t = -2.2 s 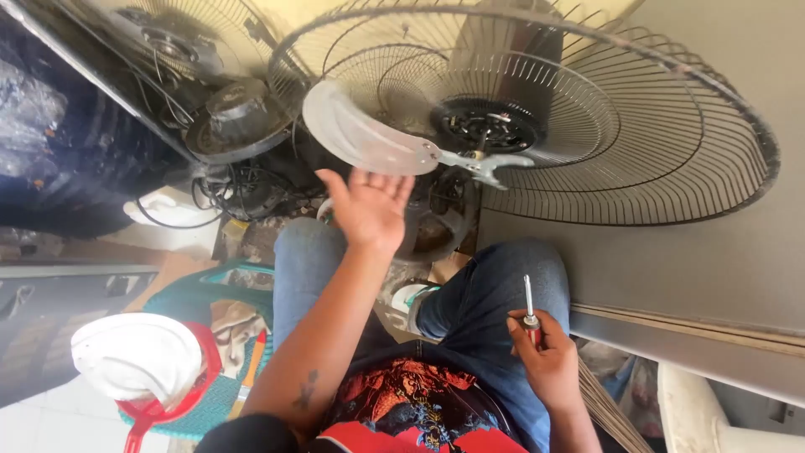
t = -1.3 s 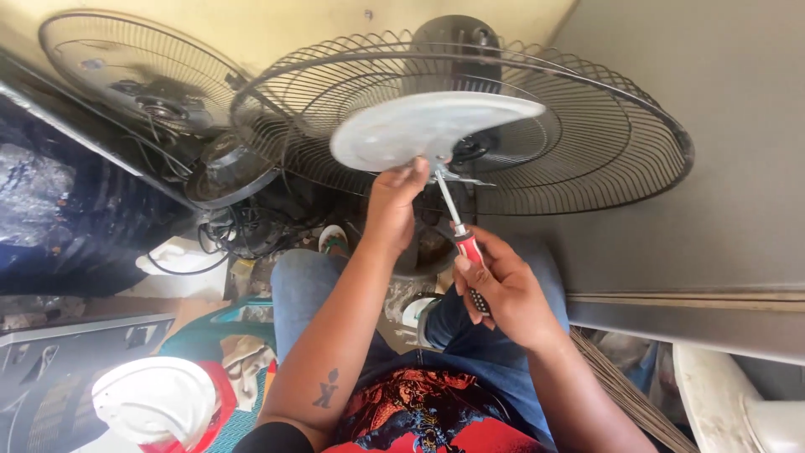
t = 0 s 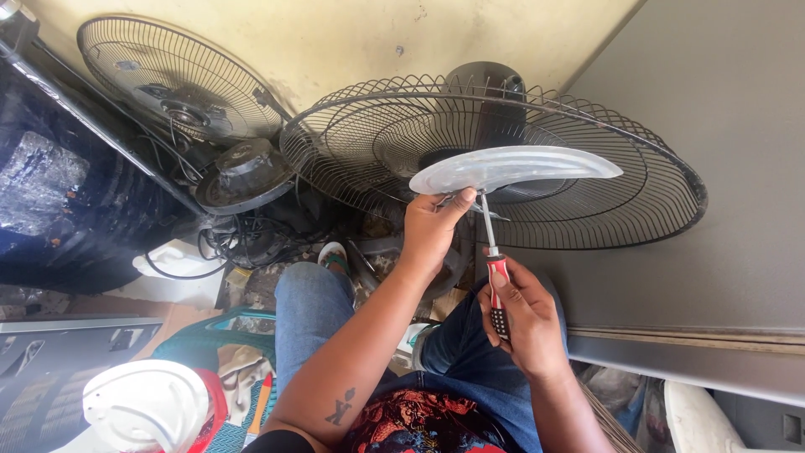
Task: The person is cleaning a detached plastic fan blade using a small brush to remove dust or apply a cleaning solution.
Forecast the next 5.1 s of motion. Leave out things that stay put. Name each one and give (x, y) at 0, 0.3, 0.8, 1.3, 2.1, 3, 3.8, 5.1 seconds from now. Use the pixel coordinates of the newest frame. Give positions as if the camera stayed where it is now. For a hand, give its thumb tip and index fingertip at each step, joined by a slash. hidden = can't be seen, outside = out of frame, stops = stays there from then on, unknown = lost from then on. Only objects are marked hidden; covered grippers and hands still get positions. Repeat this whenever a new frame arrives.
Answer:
red-handled flag-pattern screwdriver: (497, 268) (503, 269) (499, 268) (508, 270) (494, 271) (498, 272) (493, 269) (514, 267)
curved gray fan blade with hub bracket: (509, 166) (518, 168) (524, 176) (520, 172) (518, 171) (524, 175) (510, 165) (516, 165)
right hand: (498, 275)/(483, 251) (522, 271)/(480, 262) (496, 283)/(507, 263) (506, 285)/(513, 266) (508, 278)/(474, 266) (513, 279)/(481, 260) (498, 271)/(482, 264) (522, 294)/(534, 264)

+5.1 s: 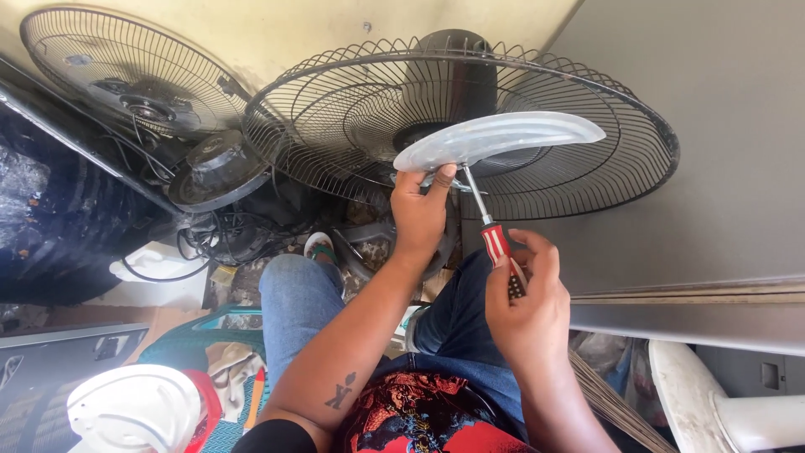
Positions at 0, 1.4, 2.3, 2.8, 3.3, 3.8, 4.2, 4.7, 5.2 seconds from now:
red-handled flag-pattern screwdriver: (493, 238) (477, 241) (479, 240) (483, 240) (488, 242) (487, 241) (491, 239) (490, 234) (486, 230)
curved gray fan blade with hub bracket: (491, 136) (484, 134) (482, 131) (482, 133) (486, 134) (487, 134) (477, 132) (464, 123) (459, 119)
left hand: (450, 165)/(441, 155) (448, 167)/(441, 156) (448, 166)/(440, 154) (448, 165)/(442, 152) (451, 165)/(442, 152) (452, 165)/(441, 148) (435, 169)/(423, 143) (425, 159)/(474, 155) (438, 158)/(474, 152)
right hand: (503, 265)/(513, 233) (462, 273)/(459, 265) (464, 269)/(452, 270) (478, 271)/(494, 253) (505, 273)/(510, 253) (487, 264)/(493, 264) (505, 262)/(517, 258) (511, 267)/(520, 239) (520, 270)/(505, 242)

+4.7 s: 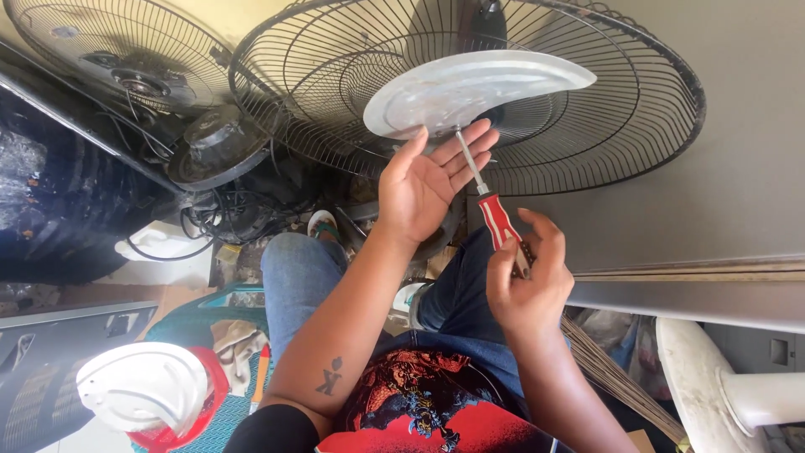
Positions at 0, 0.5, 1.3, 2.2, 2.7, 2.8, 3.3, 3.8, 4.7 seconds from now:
red-handled flag-pattern screwdriver: (491, 209) (485, 205) (482, 203) (471, 207) (462, 207) (461, 206) (464, 210) (461, 227) (495, 275)
curved gray fan blade with hub bracket: (463, 88) (458, 85) (442, 78) (443, 78) (444, 76) (435, 73) (457, 79) (437, 80) (400, 85)
small metal screw: (458, 128) (455, 126) (451, 125) (450, 126) (450, 124) (448, 123) (455, 127) (448, 150) hidden
left hand: (421, 129)/(474, 124) (436, 128)/(474, 120) (434, 127)/(474, 118) (434, 128)/(470, 119) (435, 127)/(476, 115) (434, 127)/(474, 114) (440, 126)/(476, 116) (434, 133)/(457, 129) (384, 201)/(383, 175)
right hand: (512, 243)/(522, 214) (521, 246)/(506, 217) (488, 294)/(535, 216) (483, 265)/(496, 225) (459, 268)/(487, 223) (450, 255)/(478, 224) (449, 245)/(484, 221) (450, 274)/(444, 240) (487, 295)/(485, 267)

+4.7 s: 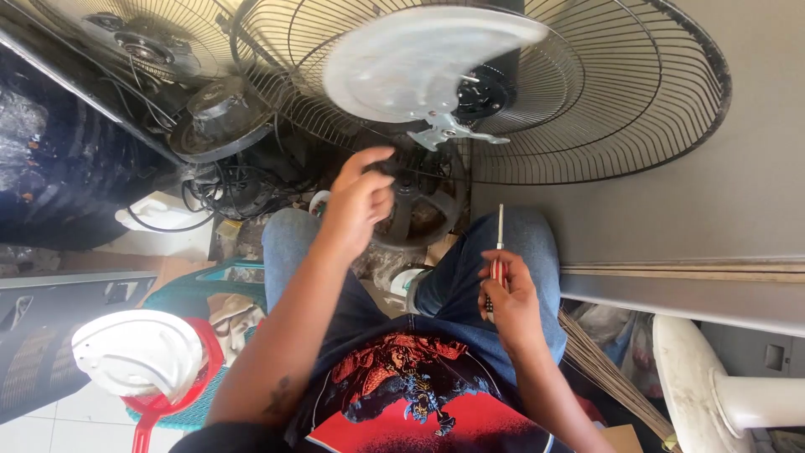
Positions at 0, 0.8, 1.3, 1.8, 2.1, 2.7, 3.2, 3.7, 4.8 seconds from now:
red-handled flag-pattern screwdriver: (498, 264) (451, 271) (451, 271) (491, 279) (496, 285) (489, 281) (487, 285) (451, 266) (445, 278)
curved gray fan blade with hub bracket: (413, 60) (413, 60) (413, 60) (413, 60) (413, 60) (352, 129) (392, 68) (583, 106) (583, 106)
left hand: (389, 181)/(390, 155) (136, 357)/(156, 361) (130, 349)/(149, 335) (347, 202)/(350, 188) (407, 233)/(411, 255) (379, 149)/(401, 149) (422, 278)/(408, 266) (375, 225)/(384, 231) (366, 230)/(376, 237)
right hand: (488, 283)/(488, 256) (448, 289)/(432, 264) (451, 293)/(441, 250) (487, 292)/(488, 266) (498, 292)/(496, 273) (487, 290)/(489, 269) (486, 291)/(486, 271) (446, 278)/(447, 257) (443, 288)/(442, 267)

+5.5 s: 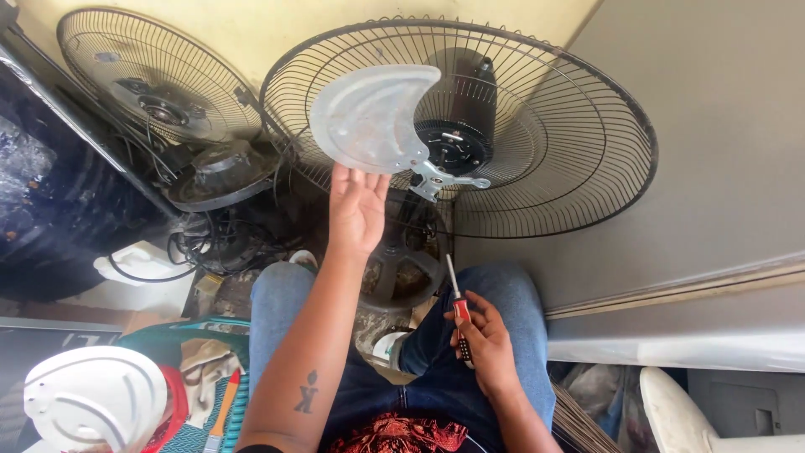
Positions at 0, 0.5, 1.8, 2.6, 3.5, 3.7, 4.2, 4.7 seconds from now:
red-handled flag-pattern screwdriver: (460, 310) (456, 248) (463, 237) (466, 235) (457, 235) (463, 236) (474, 233) (462, 235)
curved gray fan blade with hub bracket: (367, 118) (451, 124) (482, 151) (486, 149) (490, 147) (516, 161) (498, 155) (479, 146)
left hand: (362, 177)/(353, 142) (413, 151)/(416, 154) (428, 154)/(431, 147) (430, 152)/(433, 150) (432, 153)/(433, 151) (454, 161)/(448, 153) (442, 155)/(438, 146) (428, 152)/(428, 148)
right hand: (459, 316)/(465, 293) (458, 256)/(452, 241) (467, 239)/(455, 229) (481, 235)/(447, 229) (467, 230)/(436, 230) (459, 235)/(450, 234) (486, 253)/(480, 232) (459, 247)/(459, 251)

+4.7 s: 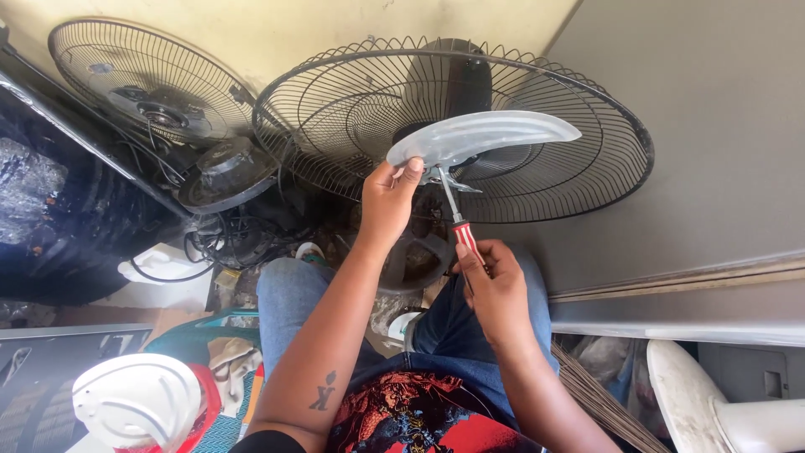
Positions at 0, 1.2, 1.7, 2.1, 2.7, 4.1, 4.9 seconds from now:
curved gray fan blade with hub bracket: (478, 135) (465, 129) (465, 129) (469, 131) (466, 125) (491, 134) (451, 115)
left hand: (424, 156)/(424, 150) (411, 160)/(415, 153) (412, 158)/(414, 149) (416, 160)/(418, 153) (414, 159)/(417, 154) (439, 162)/(437, 155) (422, 153)/(452, 156)
right hand: (460, 247)/(460, 249) (443, 268)/(435, 271) (442, 261)/(433, 268) (449, 267)/(438, 260) (439, 262)/(446, 257) (450, 269)/(448, 254) (440, 265)/(456, 247)

